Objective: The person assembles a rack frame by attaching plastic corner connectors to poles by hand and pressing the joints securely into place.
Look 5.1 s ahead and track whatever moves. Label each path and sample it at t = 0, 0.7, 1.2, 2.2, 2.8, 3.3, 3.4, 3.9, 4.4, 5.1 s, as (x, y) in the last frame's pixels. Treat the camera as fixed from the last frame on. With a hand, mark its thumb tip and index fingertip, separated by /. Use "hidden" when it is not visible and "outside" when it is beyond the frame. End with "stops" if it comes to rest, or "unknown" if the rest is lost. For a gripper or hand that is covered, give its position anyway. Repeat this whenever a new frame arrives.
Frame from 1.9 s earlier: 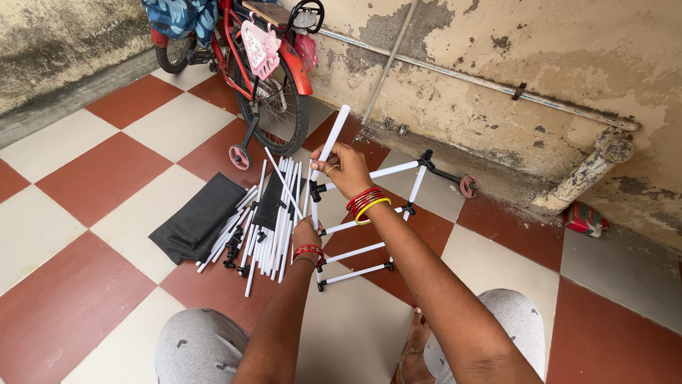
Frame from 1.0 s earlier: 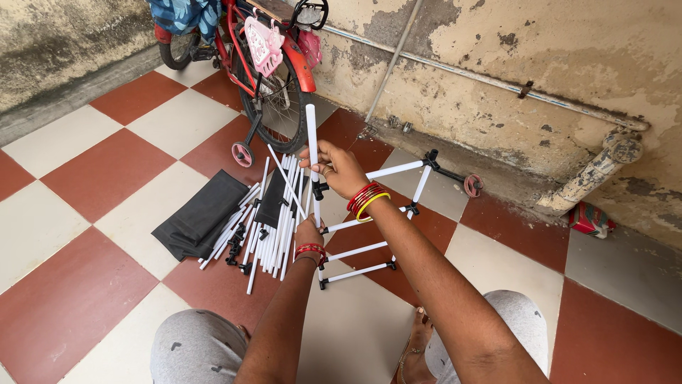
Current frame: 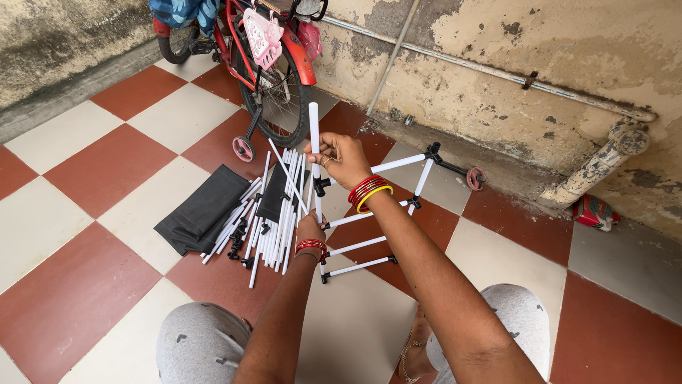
short white pole: (315, 139) (321, 133) (317, 129) (322, 133) (321, 124) stops
left hand: (318, 227)/(321, 223) (310, 194)/(315, 177) (324, 170)/(324, 171) (331, 169)/(328, 170) (336, 185)/(327, 167) (333, 165)/(328, 169) (333, 164)/(328, 168) (332, 177)/(326, 166) (331, 168)/(325, 162) (329, 161)/(323, 161)
right hand: (307, 158)/(306, 150) (315, 149)/(317, 141) (312, 148)/(312, 136) (308, 132)/(326, 140) (308, 106)/(314, 136) (313, 126)/(332, 133) (312, 123)/(329, 132) (310, 113)/(317, 139) (310, 132)/(330, 138) (334, 180)/(337, 177)

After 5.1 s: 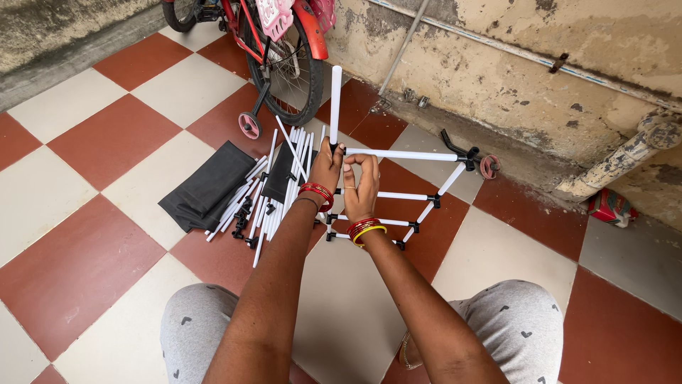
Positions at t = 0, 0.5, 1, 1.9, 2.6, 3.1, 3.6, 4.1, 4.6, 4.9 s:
white ladder-shaped rack frame: (388, 196) (390, 193) (387, 188) (394, 182) (395, 177) (394, 173) stops
short white pole: (336, 106) (338, 102) (341, 93) (390, 83) (409, 93) (410, 105) (411, 107) (410, 107) (409, 100) (409, 96)
left hand: (342, 144)/(335, 143) (343, 142)/(333, 138) (350, 143)/(339, 135) (318, 217)/(321, 207) (279, 232)/(281, 225) (269, 235)/(264, 223) (266, 236)/(262, 228) (259, 235)/(262, 224) (258, 242)/(255, 236) (261, 242)/(257, 240)
right hand: (347, 165)/(350, 162) (338, 219)/(343, 184) (340, 223)/(343, 183) (346, 205)/(352, 174) (349, 192)/(356, 172) (351, 188)/(358, 169) (352, 189)/(360, 169) stops

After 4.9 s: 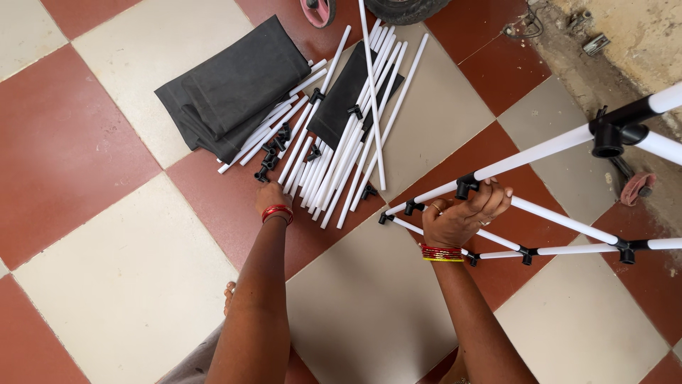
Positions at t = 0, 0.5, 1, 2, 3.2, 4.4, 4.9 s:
white ladder-shaped rack frame: (546, 214) (543, 219) (536, 231) (557, 307) (519, 266) (557, 287) (561, 289)
short white pole: (667, 99) (674, 43) (640, 14) (618, 156) (517, 46) (528, 66) (529, 69)
short white pole: (297, 164) (318, 176) (383, 213) hidden (632, 257) outside outside
left hand: (284, 196)/(280, 192) (319, 208)/(312, 204) (378, 251)/(370, 241) (564, 314)/(670, 287) (568, 215)/(530, 179) (514, 260)/(552, 191) (516, 265)/(555, 191)
right hand: (450, 204)/(487, 181) (431, 215)/(483, 183) (405, 229)/(470, 186) (411, 258)/(440, 213) (611, 311)/(595, 301) outside outside

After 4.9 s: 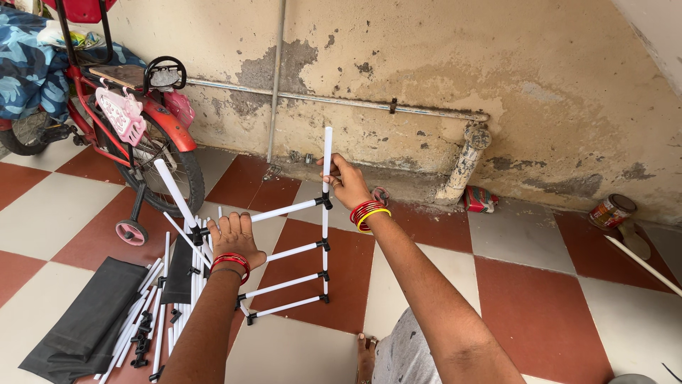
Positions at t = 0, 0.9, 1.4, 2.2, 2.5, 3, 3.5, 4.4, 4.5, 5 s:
short white pole: (176, 193) (177, 195) (176, 199) (180, 201) (176, 203) stops
left hand: (257, 257)/(244, 219) (261, 260)/(245, 221) (259, 263)/(245, 223) (260, 261)/(248, 226) (256, 264)/(243, 230) (254, 265)/(247, 229) stops
right hand: (325, 179)/(319, 164) (323, 171)/(319, 164) (307, 150)/(323, 166) (311, 152)/(323, 167) (308, 155)/(322, 170) (322, 175)/(336, 172) (304, 165)/(323, 172) (315, 163)/(331, 179) (311, 162)/(324, 177) (321, 168)/(318, 177)

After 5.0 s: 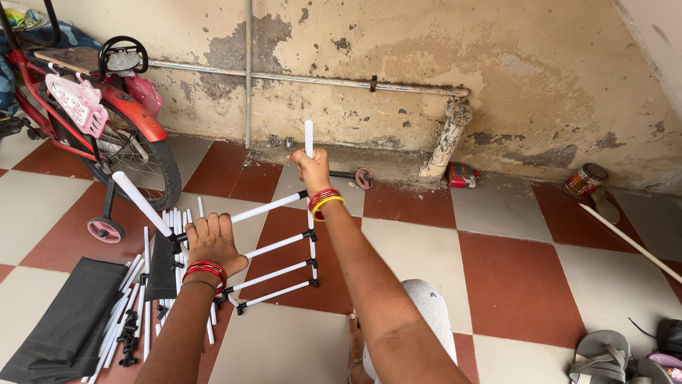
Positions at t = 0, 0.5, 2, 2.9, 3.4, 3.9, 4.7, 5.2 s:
white ladder-shaped rack frame: (276, 245) (274, 246) (254, 253) (258, 247) (261, 239) (262, 234) stops
short white pole: (143, 204) (151, 200) (158, 197) (173, 181) (191, 163) (209, 151) (223, 127) (247, 126)
short white pole: (309, 154) (313, 153) (313, 145) (324, 133) (325, 122) (327, 124) (316, 132) hidden
left hand: (236, 259)/(225, 224) (240, 256)/(227, 219) (230, 299)/(216, 257) (237, 308)/(210, 261) (226, 306)/(217, 260) (206, 301)/(201, 289) (188, 289)/(184, 282) (186, 274)/(179, 265)
right hand: (296, 152)/(294, 162) (288, 167)/(312, 156) (254, 242)/(239, 204) (247, 286)/(226, 248) (250, 280)/(229, 249) (223, 278)/(228, 244) (214, 279)/(226, 238) (218, 271)/(229, 240)

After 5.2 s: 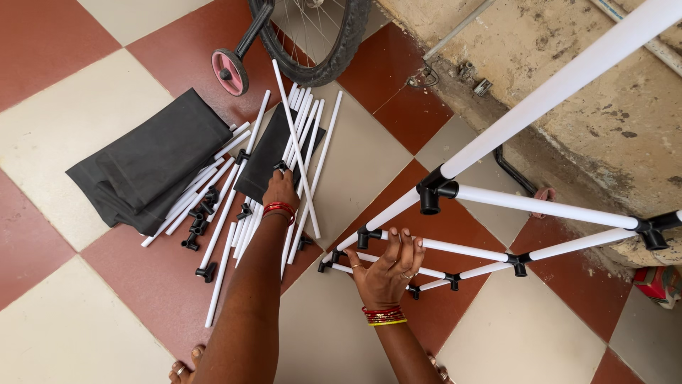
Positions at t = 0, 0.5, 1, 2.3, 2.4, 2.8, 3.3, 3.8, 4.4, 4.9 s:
white ladder-shaped rack frame: (442, 246) (445, 241) (447, 245) (443, 248) (444, 248) (443, 261) (440, 268) (437, 271) (465, 307) (452, 298)
short white pole: (554, 87) (550, 84) (559, 107) (496, 75) (478, 82) (429, 103) (409, 100) (394, 111) (413, 134) (397, 134)
black plastic corner connector: (280, 167) (278, 168) (281, 174) (291, 216) (295, 224) (321, 254) (339, 286) (343, 296) (352, 295) (390, 285)
left hand: (291, 194)/(290, 178) (291, 192)/(285, 164) (273, 186)/(276, 179) (297, 227)/(291, 207) (300, 235)/(295, 213) (324, 271)/(318, 245) (344, 306)/(326, 277) (354, 314)/(332, 280) (419, 204)/(391, 178) (402, 205)/(380, 202)
right hand: (346, 244)/(396, 230) (346, 242)/(401, 225) (348, 244)/(403, 230) (353, 258)/(393, 232) (352, 263)/(391, 234) (352, 293)/(391, 245) (362, 290)/(363, 276) (356, 301)/(358, 301) (357, 298)/(359, 299) (407, 290)/(408, 288)

